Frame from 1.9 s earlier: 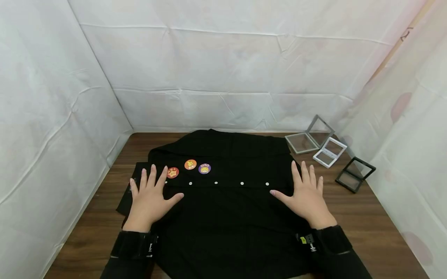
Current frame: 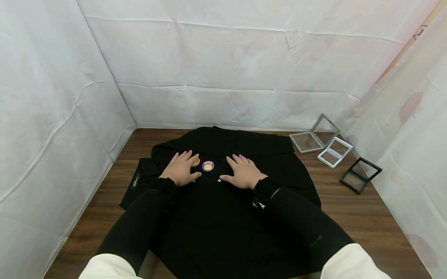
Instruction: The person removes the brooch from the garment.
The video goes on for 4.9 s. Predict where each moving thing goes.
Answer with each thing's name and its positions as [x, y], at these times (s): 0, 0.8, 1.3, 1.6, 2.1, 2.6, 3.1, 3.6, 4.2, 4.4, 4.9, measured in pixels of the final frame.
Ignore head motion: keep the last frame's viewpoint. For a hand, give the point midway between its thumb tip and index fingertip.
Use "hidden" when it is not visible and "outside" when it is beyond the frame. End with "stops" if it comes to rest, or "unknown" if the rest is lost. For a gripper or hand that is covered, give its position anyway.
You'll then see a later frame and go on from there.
purple round pin badge: [208, 166] [208, 166] [209, 165] [210, 163] [209, 158] stops
left hand: [198, 165] [207, 166] [207, 167] [208, 165] [206, 158] [203, 154] [205, 159] [205, 163] stops

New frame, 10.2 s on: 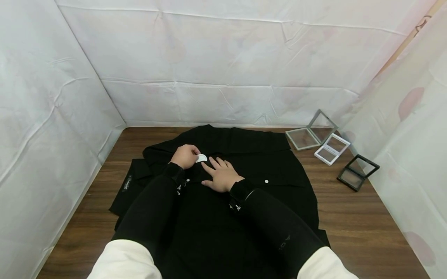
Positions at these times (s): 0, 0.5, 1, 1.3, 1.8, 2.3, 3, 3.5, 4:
purple round pin badge: [201, 158] [198, 158] [193, 160] [193, 159] [201, 149] [211, 150] [220, 161] [223, 167] [229, 170]
left hand: [197, 156] [193, 156] [188, 158] [188, 157] [194, 147] [204, 150] [212, 163] [215, 170] [220, 173]

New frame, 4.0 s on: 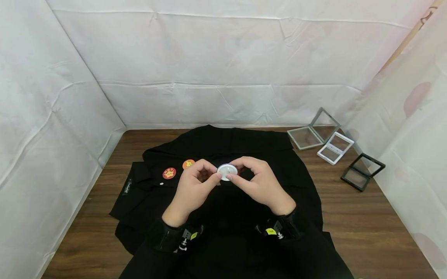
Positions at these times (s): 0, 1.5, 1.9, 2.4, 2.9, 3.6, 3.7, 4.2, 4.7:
right hand: [226, 175] [226, 171] [225, 170] [225, 170] [225, 173] [226, 166] [226, 163] [225, 171] [228, 179]

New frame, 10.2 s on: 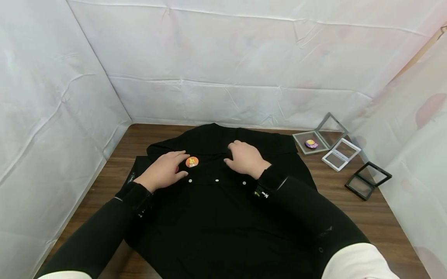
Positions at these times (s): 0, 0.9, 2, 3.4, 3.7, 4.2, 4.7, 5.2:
orange round pin badge: [192, 162] [192, 162] [193, 161] [193, 154] stops
left hand: [186, 165] [190, 165] [191, 164] [188, 152] stops
right hand: [227, 154] [207, 163] [205, 170] [205, 169] [200, 165] stops

